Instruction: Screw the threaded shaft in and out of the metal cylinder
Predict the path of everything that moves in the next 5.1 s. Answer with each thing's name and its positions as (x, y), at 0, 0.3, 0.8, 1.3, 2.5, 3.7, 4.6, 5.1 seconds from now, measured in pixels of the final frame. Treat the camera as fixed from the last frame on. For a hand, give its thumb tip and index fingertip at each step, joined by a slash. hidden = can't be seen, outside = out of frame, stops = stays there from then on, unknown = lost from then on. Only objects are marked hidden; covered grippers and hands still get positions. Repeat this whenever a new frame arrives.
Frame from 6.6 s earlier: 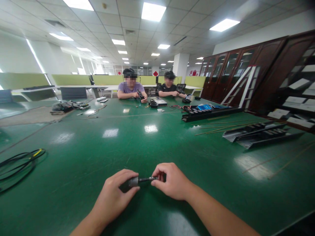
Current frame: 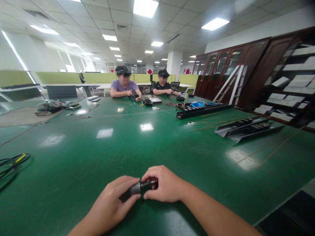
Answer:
metal cylinder: (135, 189) (136, 187) (136, 186) (136, 186) (135, 186) (133, 184) (132, 184) (131, 183)
dark threaded shaft: (148, 184) (148, 182) (149, 181) (149, 181) (148, 182) (146, 180) stops
left hand: (137, 195)/(142, 184) (138, 191)/(142, 181) (139, 190)/(142, 181) (140, 190)/(142, 180) (138, 192)/(140, 180) (136, 189)/(138, 178) stops
right hand: (145, 200)/(142, 186) (145, 193)/(142, 186) (145, 191)/(143, 186) (145, 190)/(144, 186) (145, 189)/(145, 186) (146, 187)/(146, 184) (146, 185)/(146, 182) (146, 184)/(146, 181)

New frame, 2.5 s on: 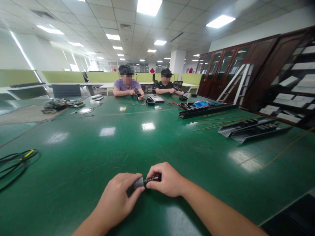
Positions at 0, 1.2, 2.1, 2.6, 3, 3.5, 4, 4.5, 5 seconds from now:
metal cylinder: (138, 183) (136, 181) (135, 180) (134, 179) (133, 179) (133, 178) stops
dark threaded shaft: (151, 179) (149, 177) (148, 176) (147, 176) (146, 175) stops
left hand: (141, 188)/(143, 177) (139, 186)/(141, 175) (138, 186)/(139, 175) (137, 185)/(139, 175) (136, 185)/(138, 174) (136, 183)/(138, 173) stops
right hand: (148, 186)/(148, 183) (148, 184)/(149, 181) (149, 182)/(149, 179) (149, 181)/(149, 178) (149, 180)/(149, 178) (149, 179)/(149, 177) stops

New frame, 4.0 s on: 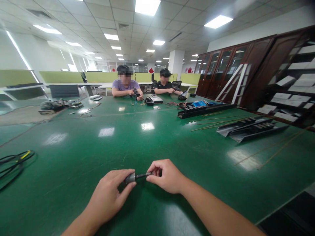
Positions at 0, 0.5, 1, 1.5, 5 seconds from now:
right hand: (148, 179)/(148, 177) (148, 179)/(148, 176) (148, 179)/(148, 176) (149, 178)/(149, 175) (149, 199)/(140, 180)

